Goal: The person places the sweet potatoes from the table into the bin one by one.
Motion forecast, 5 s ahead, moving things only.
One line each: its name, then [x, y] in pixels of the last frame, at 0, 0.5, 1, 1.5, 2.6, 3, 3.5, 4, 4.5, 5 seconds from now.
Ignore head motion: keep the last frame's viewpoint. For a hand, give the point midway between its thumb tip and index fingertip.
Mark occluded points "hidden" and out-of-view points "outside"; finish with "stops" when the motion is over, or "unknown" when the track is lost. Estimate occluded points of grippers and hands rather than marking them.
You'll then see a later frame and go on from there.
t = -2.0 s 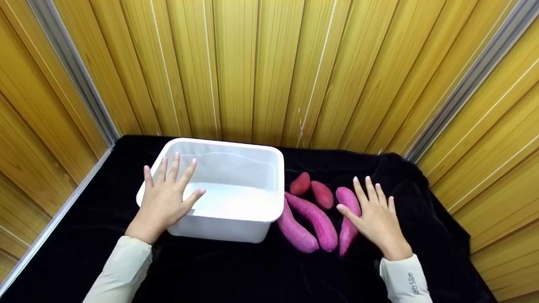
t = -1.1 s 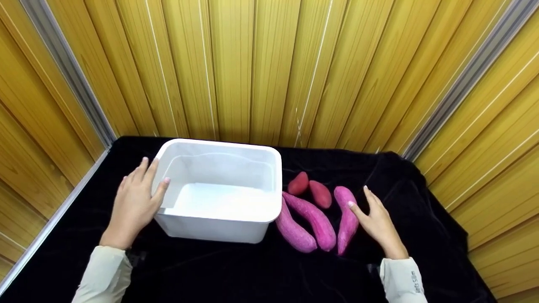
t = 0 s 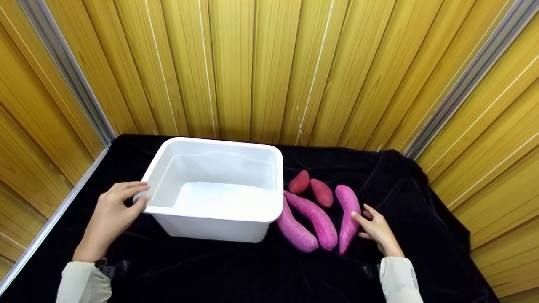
long curved purple sweet potato: [350, 217] [351, 217] [350, 217] [351, 216] [352, 217] [352, 218] [351, 218] [349, 215] [346, 212] [341, 209]
left hand: [151, 194] [166, 210] stops
right hand: [363, 212] [361, 214] [361, 213] [361, 213] [363, 215] [363, 216] [363, 215] [361, 211] [358, 207] [351, 205]

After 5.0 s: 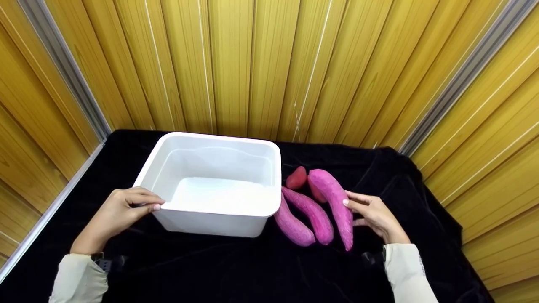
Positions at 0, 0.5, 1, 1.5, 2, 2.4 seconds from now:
long curved purple sweet potato: [339, 204] [333, 199] [326, 194] [322, 189] [316, 180] [310, 175]
right hand: [348, 200] [342, 195] [336, 190] [330, 184] [324, 176] [316, 171]

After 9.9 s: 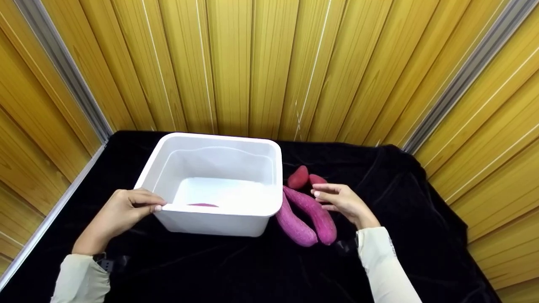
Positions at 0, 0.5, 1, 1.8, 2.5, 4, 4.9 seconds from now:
right hand: [318, 194] [327, 201] [331, 209] [328, 217] [328, 217] [332, 215] [334, 209]

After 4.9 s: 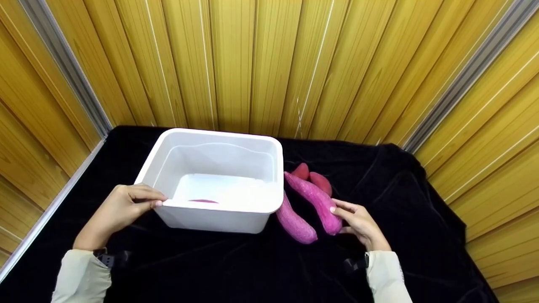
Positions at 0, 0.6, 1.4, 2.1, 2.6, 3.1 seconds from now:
long tapered purple sweet potato: [318, 199] [319, 190] [322, 184] [322, 177] [321, 171] [317, 166]
right hand: [335, 207] [336, 200] [338, 192] [339, 185] [339, 180] [335, 175]

